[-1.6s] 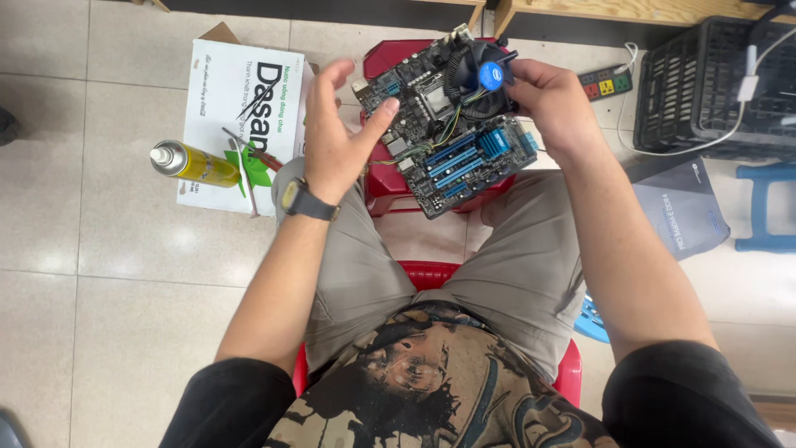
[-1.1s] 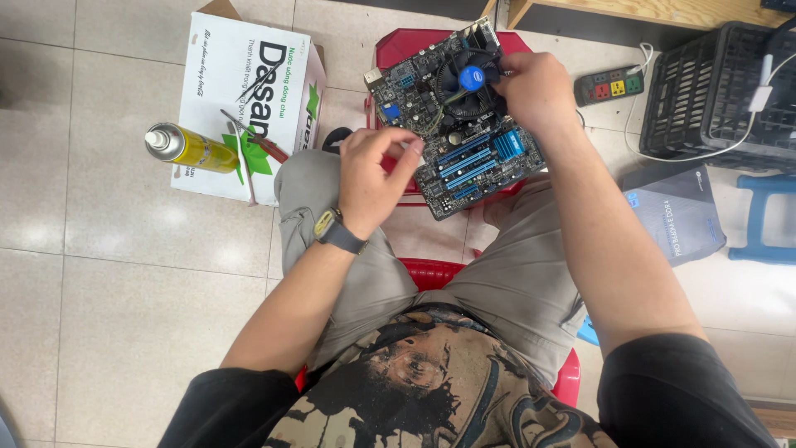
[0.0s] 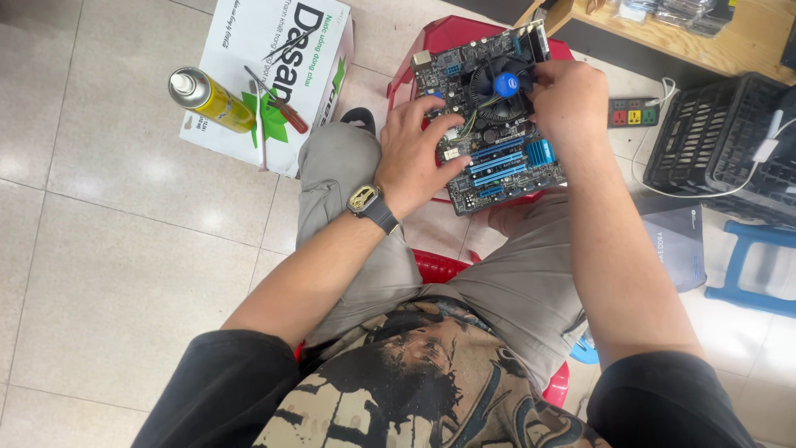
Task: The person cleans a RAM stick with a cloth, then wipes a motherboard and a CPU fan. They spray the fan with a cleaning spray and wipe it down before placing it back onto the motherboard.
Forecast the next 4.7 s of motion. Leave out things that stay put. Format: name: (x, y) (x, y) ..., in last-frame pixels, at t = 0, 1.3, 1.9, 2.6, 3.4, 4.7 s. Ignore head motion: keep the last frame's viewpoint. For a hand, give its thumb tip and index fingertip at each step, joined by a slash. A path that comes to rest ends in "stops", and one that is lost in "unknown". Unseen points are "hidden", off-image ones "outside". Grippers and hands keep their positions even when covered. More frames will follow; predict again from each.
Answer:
black and blue motherboard: (488, 118) (511, 128) (511, 128) (493, 127) stops
black CPU fan with blue sticker: (504, 87) (502, 149) (529, 82) (511, 89) (509, 90) (502, 88)
left hand: (467, 160)/(459, 121) (487, 166)/(470, 127) (524, 80)/(525, 76) (436, 80)/(408, 56) (454, 106)/(411, 64) (442, 81)/(419, 73)
right hand: (543, 90)/(526, 89) (525, 186)/(544, 164) (541, 122)/(510, 59) (512, 130)/(493, 79) (509, 128)/(491, 77) (481, 128)/(489, 51)

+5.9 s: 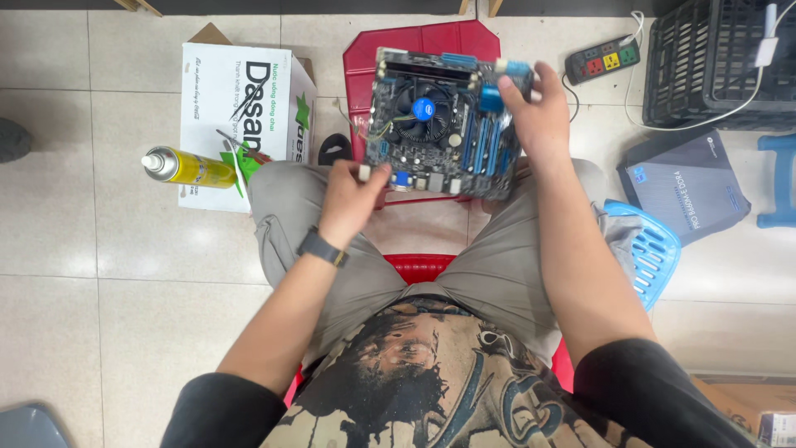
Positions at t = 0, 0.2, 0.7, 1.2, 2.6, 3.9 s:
black and blue motherboard: (448, 124) (436, 115) (435, 114) (429, 109) (394, 96) (401, 106)
black CPU fan with blue sticker: (423, 109) (414, 115) (417, 115) (406, 123) (398, 114) (408, 122)
left hand: (388, 167)/(375, 172) (410, 202)/(400, 197) (379, 77)/(348, 69) (413, 77)/(386, 58) (366, 102)/(344, 108) (391, 138)/(335, 103)
right hand: (504, 78)/(537, 65) (492, 66)/(522, 40) (490, 86)/(510, 78) (480, 92)/(498, 54) (491, 78)/(509, 65) (455, 118)/(484, 79)

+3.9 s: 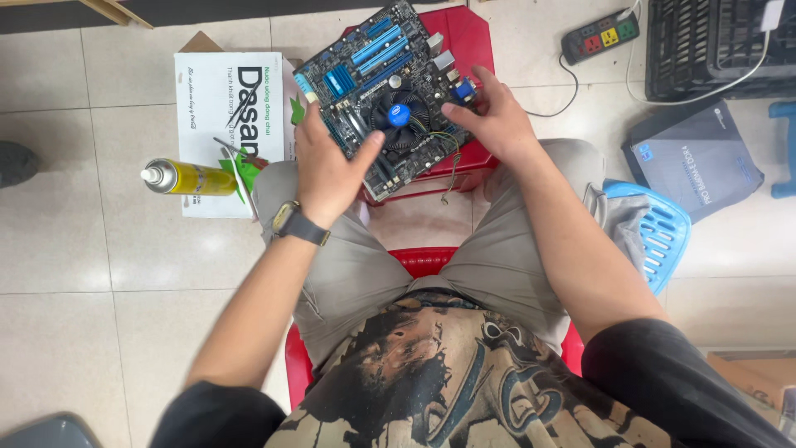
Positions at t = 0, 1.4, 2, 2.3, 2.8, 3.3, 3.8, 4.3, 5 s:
black and blue motherboard: (391, 100) (390, 98) (396, 96) (400, 101) (404, 129) (404, 129) (404, 130) (405, 130) (406, 119)
black CPU fan with blue sticker: (398, 116) (404, 111) (403, 113) (410, 119) (421, 148) (422, 150) (422, 151) (422, 153) (421, 141)
left hand: (381, 133)/(323, 102) (366, 123)/(332, 120) (383, 149)/(342, 153) (391, 164)/(361, 174) (427, 179)/(400, 183) (421, 185)/(389, 189) (425, 180)/(392, 184) (428, 188)/(395, 190) (383, 142)/(362, 173)
right hand: (446, 108)/(473, 66) (456, 97)/(492, 64) (441, 179)/(438, 185) (426, 162)/(423, 181) (428, 189)/(434, 190) (426, 186)/(434, 188) (430, 188)/(439, 189) (424, 185)/(441, 181) (466, 141)/(483, 149)

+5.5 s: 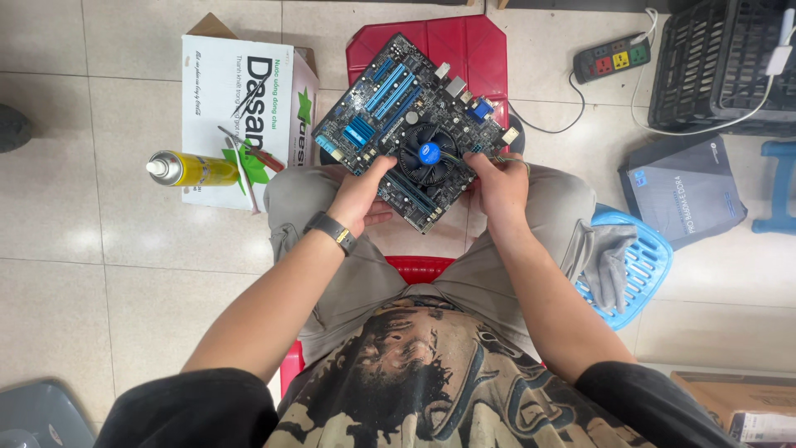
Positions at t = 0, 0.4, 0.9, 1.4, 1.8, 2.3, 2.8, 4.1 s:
black CPU fan with blue sticker: (428, 154) (427, 149) (430, 155) (432, 159) (434, 165) stops
left hand: (395, 159)/(367, 176) (386, 122)/(309, 113) (393, 152)/(351, 85) (403, 130)/(355, 80) (415, 123)/(364, 82) (414, 127)/(367, 88) (400, 174)/(371, 61) (400, 176)/(364, 66)
right hand: (459, 154)/(482, 160) (477, 166)/(486, 181) (424, 115)/(464, 46) (426, 123)/(448, 73) (422, 130)/(453, 87) (428, 135)/(455, 90) (429, 134)/(458, 94) (467, 159)/(480, 108)

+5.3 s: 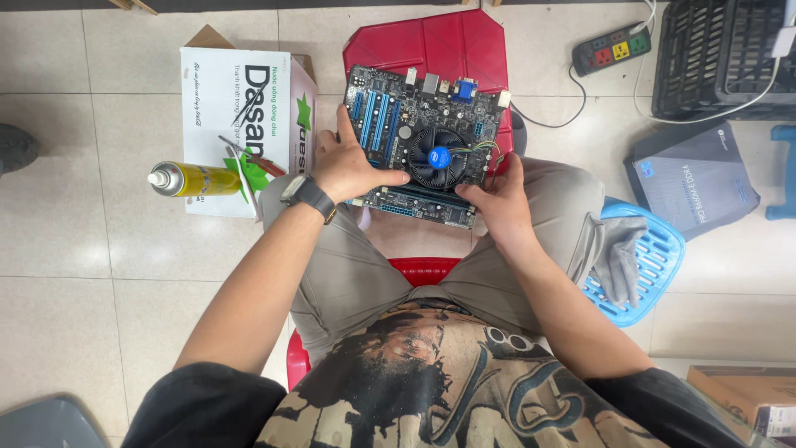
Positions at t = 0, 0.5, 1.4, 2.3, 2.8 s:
black and blue motherboard: (422, 146) (419, 144) (425, 117) (423, 196) (429, 176)
black CPU fan with blue sticker: (438, 158) (437, 153) (455, 113) (451, 197) (456, 174)
left hand: (409, 179)/(334, 108) (410, 176)/(331, 111) (380, 146)/(348, 126) (402, 209)/(344, 194) (386, 186)/(348, 166)
right hand: (448, 182)/(504, 152) (457, 182)/(506, 143) (509, 139)/(535, 112) (469, 209)/(495, 193) (478, 201)/(507, 185)

